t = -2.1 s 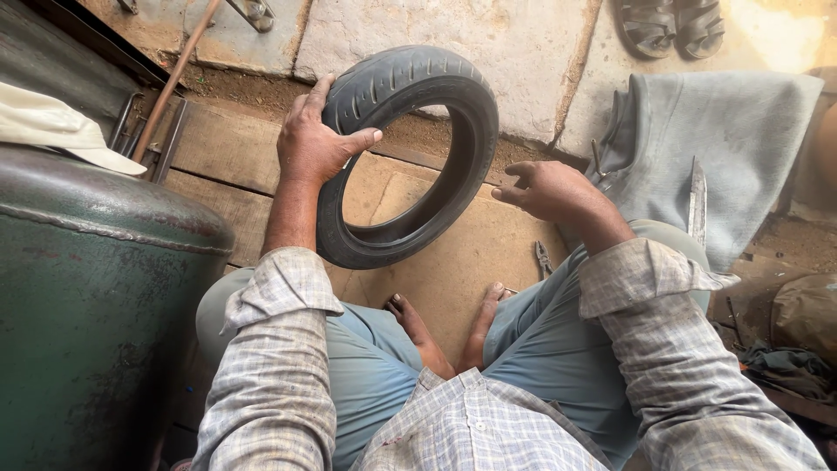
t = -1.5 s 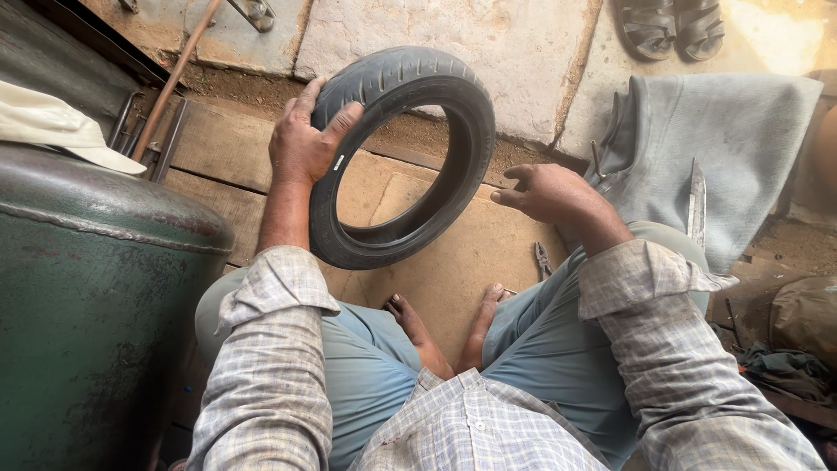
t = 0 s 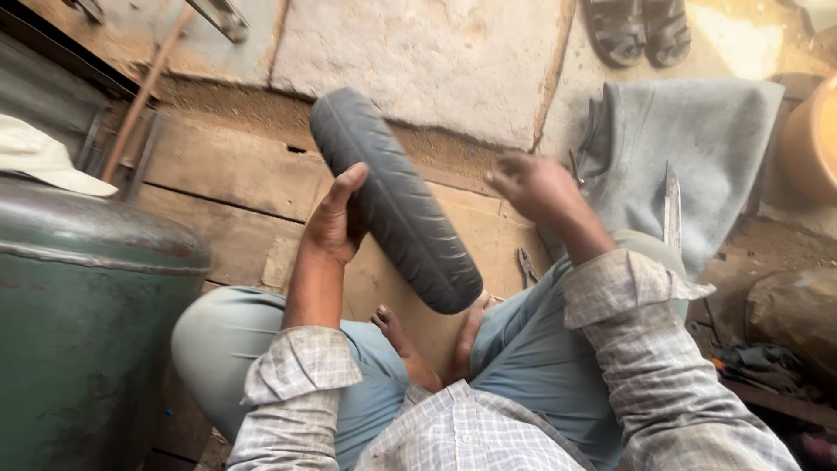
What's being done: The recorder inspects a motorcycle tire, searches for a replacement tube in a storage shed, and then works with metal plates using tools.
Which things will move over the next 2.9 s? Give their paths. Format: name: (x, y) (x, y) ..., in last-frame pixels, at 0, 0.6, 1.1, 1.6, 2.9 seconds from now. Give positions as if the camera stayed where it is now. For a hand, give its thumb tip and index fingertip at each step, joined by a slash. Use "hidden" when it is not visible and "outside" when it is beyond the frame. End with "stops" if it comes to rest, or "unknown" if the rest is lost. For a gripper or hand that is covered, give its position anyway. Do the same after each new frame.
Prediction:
black motorcycle tire: (395, 200) (401, 191) (408, 218) stops
left hand: (359, 171)/(382, 163) (451, 228)/(438, 198) (453, 309)/(441, 272) (438, 271)/(426, 249) (273, 410)/(266, 396)
right hand: (490, 179)/(502, 163) (502, 192)/(514, 179) (506, 175)/(520, 164) (503, 166)/(517, 154) (600, 283)/(585, 266)

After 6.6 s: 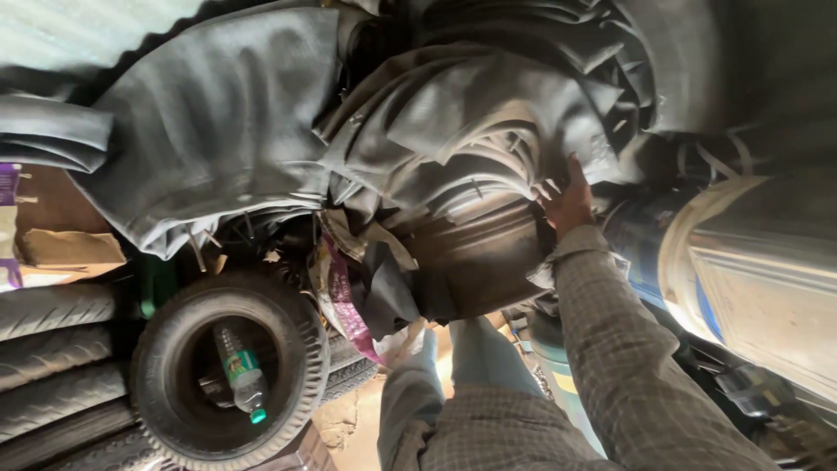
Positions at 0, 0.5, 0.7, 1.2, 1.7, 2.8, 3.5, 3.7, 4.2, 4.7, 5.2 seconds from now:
small folded inner tube: (464, 115) (469, 129) (440, 217) (446, 266) stops
stack of folded gray inner tubes: (458, 65) (458, 65) (458, 65) (458, 65) (441, 134) (384, 125) (369, 171) (400, 170) (425, 156) (370, 159) (127, 124)
right hand: (575, 157)/(567, 162) (567, 173)/(558, 175) (555, 249)/(545, 249) (520, 273)/(533, 272) (573, 181)/(556, 189) (584, 204)/(581, 204) (570, 215)/(568, 211) (568, 218)/(568, 214) (549, 222)/(543, 215) (621, 215)/(619, 211) (339, 51)/(344, 46)

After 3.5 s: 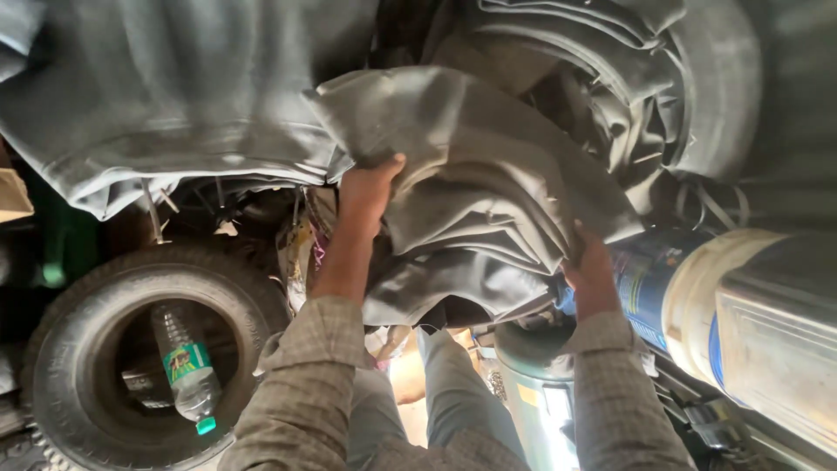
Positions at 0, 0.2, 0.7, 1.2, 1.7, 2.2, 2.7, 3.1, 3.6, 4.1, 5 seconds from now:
small folded inner tube: (451, 285) (451, 285) (451, 285) (451, 285) (451, 285) (451, 285) (451, 285) (433, 264) (438, 238) (310, 284) (106, 26)
stack of folded gray inner tubes: (471, 164) (489, 170) (495, 159) (486, 147) (127, 22) (196, 34) (194, 88) (186, 84) (176, 80) stops
left hand: (404, 160)/(392, 178) (394, 190)/(381, 194) (389, 197)/(388, 194) (391, 174)/(384, 154) outside (196, 159)/(116, 113) (181, 183)/(111, 135) (362, 296)/(338, 280) (379, 300)/(363, 286) (213, 372)/(278, 314) (148, 282)/(147, 245)
right hand: (572, 235)/(567, 229) (569, 237)/(566, 233) (551, 239)/(544, 230) (629, 244)/(626, 240) (388, 0)/outside (358, 42)/(358, 35) (440, 236)/(447, 210) (534, 281)/(530, 280) (488, 252)/(491, 243) outside/(281, 445) unknown

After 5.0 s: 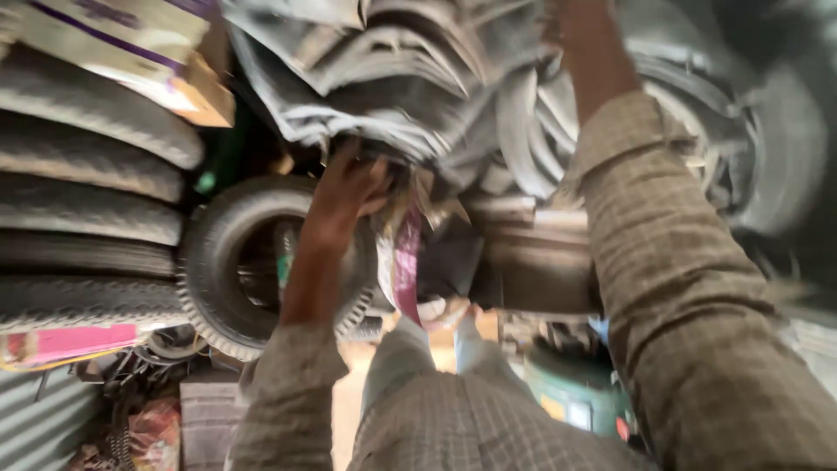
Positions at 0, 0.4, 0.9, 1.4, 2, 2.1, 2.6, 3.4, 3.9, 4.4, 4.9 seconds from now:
narrow crescent-shaped folded tube: (526, 144) (526, 144) (526, 144) (526, 144) (526, 144) (526, 144) (546, 103) (523, 129) (522, 124) (525, 112) (529, 115)
left hand: (376, 167)/(359, 153) (356, 339)/(351, 345) (372, 337)/(355, 333) (353, 416)/(336, 418) (360, 424)/(343, 423) (357, 427)/(338, 424) (352, 424)/(336, 426) (345, 401)/(330, 400) (352, 393)/(334, 391) (355, 371)/(342, 367) (366, 376)/(351, 372)

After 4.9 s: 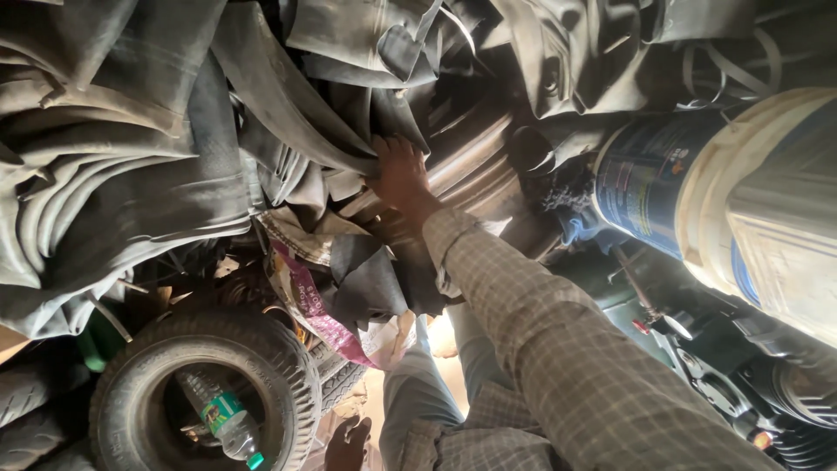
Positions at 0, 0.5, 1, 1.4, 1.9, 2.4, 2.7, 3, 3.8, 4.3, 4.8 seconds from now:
left hand: (367, 421)/(358, 417) (256, 269)/(165, 250) (210, 194)/(80, 122) (225, 193)/(105, 121) (232, 194)/(109, 129) (238, 196)/(111, 124) (232, 191)/(107, 126) (236, 190)/(104, 121) (159, 139)/(79, 119) (226, 180)/(115, 115) (237, 187)/(124, 130)
right hand: (363, 184)/(376, 132) (387, 208)/(402, 157) (421, 160)/(426, 138) outside outside outside outside outside outside outside outside

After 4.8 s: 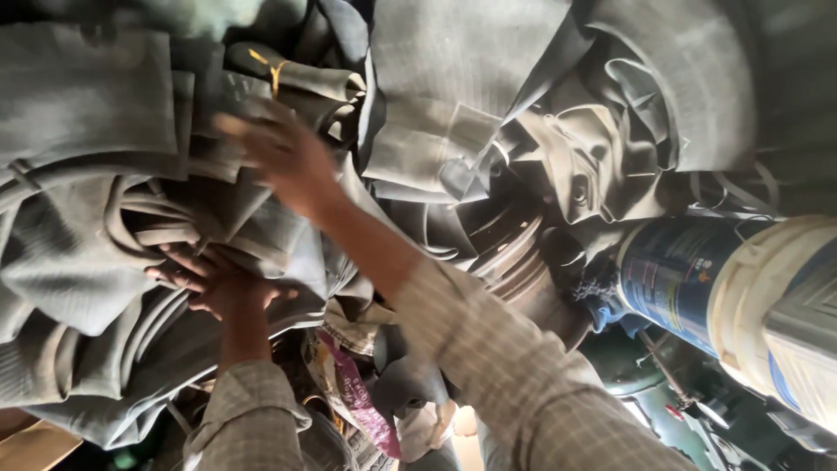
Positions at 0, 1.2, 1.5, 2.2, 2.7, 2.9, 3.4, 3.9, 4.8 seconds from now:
flat gray rubber sheet: (464, 59) (311, 87) (468, 85) (476, 87) (476, 87) hidden hidden hidden hidden
narrow crescent-shaped folded tube: (379, 239) (379, 239) (379, 239) (356, 207) (499, 186) (538, 196) (436, 187) (445, 199) (445, 199)
dark flat folded inner tube: hidden hidden hidden hidden (392, 263) (392, 263) (392, 263) (394, 253) (380, 356)
right hand: (254, 131)/(269, 99) (318, 159)/(300, 128) (527, 65)/(533, 68) (358, 254)/(385, 197) (473, 243)/(463, 237) (509, 240)/(504, 232) (437, 194)/(461, 162) (385, 300)/(377, 258) (354, 426)/(371, 400)

